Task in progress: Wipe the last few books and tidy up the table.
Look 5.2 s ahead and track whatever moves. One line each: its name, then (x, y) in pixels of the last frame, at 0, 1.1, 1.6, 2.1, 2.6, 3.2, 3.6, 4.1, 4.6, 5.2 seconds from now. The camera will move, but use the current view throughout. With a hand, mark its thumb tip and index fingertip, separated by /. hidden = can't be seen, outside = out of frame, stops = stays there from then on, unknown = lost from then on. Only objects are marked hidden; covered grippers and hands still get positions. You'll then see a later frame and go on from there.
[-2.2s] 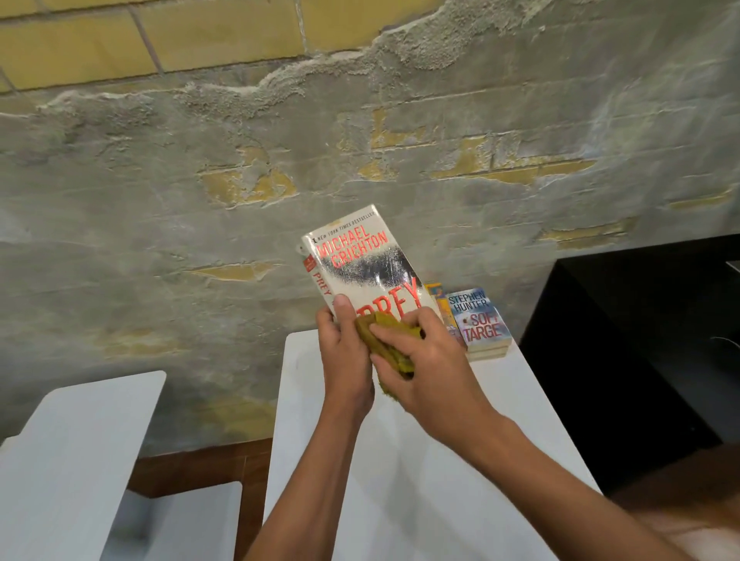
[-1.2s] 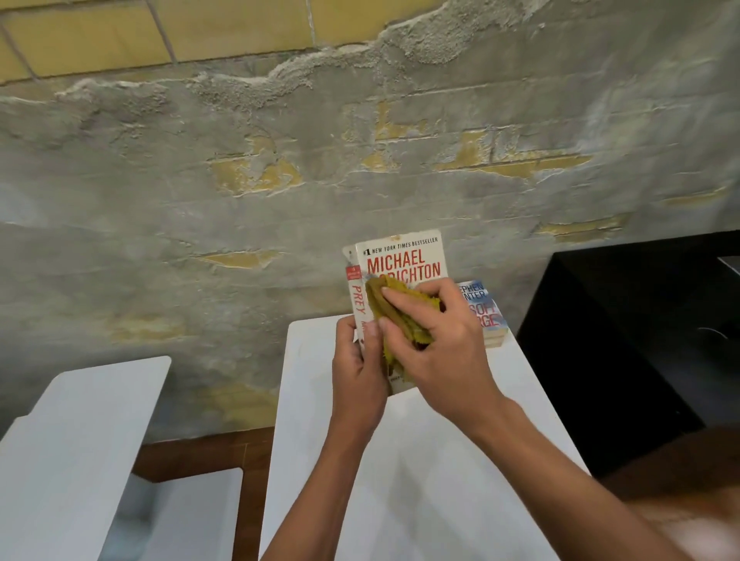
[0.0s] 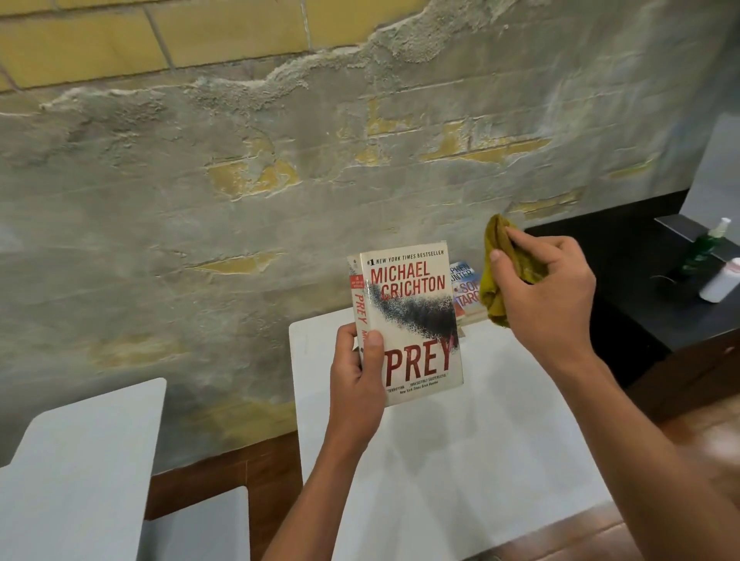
Prey paperback book: (409, 323) (518, 236) (546, 218) (548, 206) (520, 216) (505, 275) (490, 280) (474, 275) stops
olive-yellow cleaning cloth: (506, 271) (600, 211) (605, 213) (581, 196) (573, 255) (570, 358) (550, 368) (539, 362) (532, 364) (529, 362)
left hand: (378, 326)/(381, 326) (487, 240)/(495, 246) (519, 224)/(526, 230) (537, 207)/(530, 216) (507, 224)/(506, 228) (489, 276)/(494, 278) (477, 280)/(480, 285) (457, 275)/(463, 288) (474, 271)/(442, 278) (495, 285)/(449, 267)
right hand: (496, 249)/(512, 222) (593, 194)/(602, 174) (598, 201)/(601, 183) (567, 206)/(597, 147) (563, 265)/(566, 208) (551, 352)/(541, 324) (536, 357)/(531, 336) (527, 352)/(523, 332) (521, 355)/(518, 336) (518, 352)/(513, 334)

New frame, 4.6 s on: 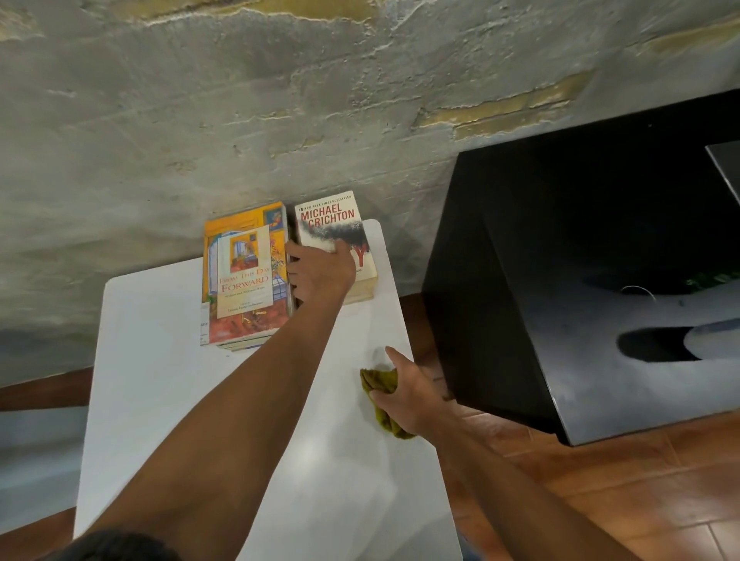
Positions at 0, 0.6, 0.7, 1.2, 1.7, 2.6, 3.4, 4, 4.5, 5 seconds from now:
olive-yellow cleaning cloth: (384, 399) (381, 394) (382, 394) (381, 395) (380, 400) (245, 391) (213, 350) (99, 323) (88, 313) (81, 451)
left hand: (340, 239)/(290, 245) (375, 261)/(303, 227) (374, 259)/(302, 227) (373, 256)/(301, 229) (395, 248)/(334, 222) (136, 452)/(102, 456) (119, 443)/(107, 460) (92, 452)/(104, 463) (75, 453)/(109, 445) outside/(66, 454)
right hand: (368, 389)/(388, 344) (368, 381)/(383, 340) (368, 382)/(383, 341) (367, 386)/(382, 342) (359, 383)/(374, 356) (236, 389)/(247, 369) (215, 372)/(219, 344) (110, 328)/(99, 322) (89, 312)/(86, 310) (97, 455)/(80, 453)

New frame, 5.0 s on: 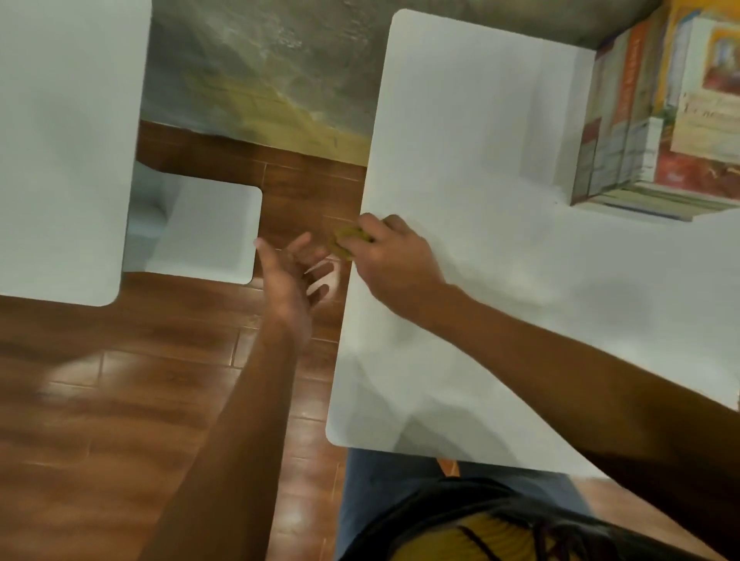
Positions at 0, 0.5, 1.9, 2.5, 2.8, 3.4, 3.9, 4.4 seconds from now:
olive-yellow cleaning cloth: (350, 242) (380, 322) (654, 345) (666, 454) (610, 425) (197, 289) (71, 267) (65, 265)
left hand: (260, 237)/(315, 236) (348, 307)/(345, 305) (525, 404)/(497, 378) (681, 442)/(641, 388) (591, 431)/(556, 380) (155, 297)/(157, 287) (35, 271)/(30, 265) (40, 269)/(34, 257)
right hand: (371, 254)/(348, 243) (395, 356)/(386, 328) (657, 334)/(653, 314) (697, 415)/(675, 408) (653, 373)/(637, 363) (197, 243)/(191, 236) (97, 253)/(83, 247) (81, 287)/(62, 264)

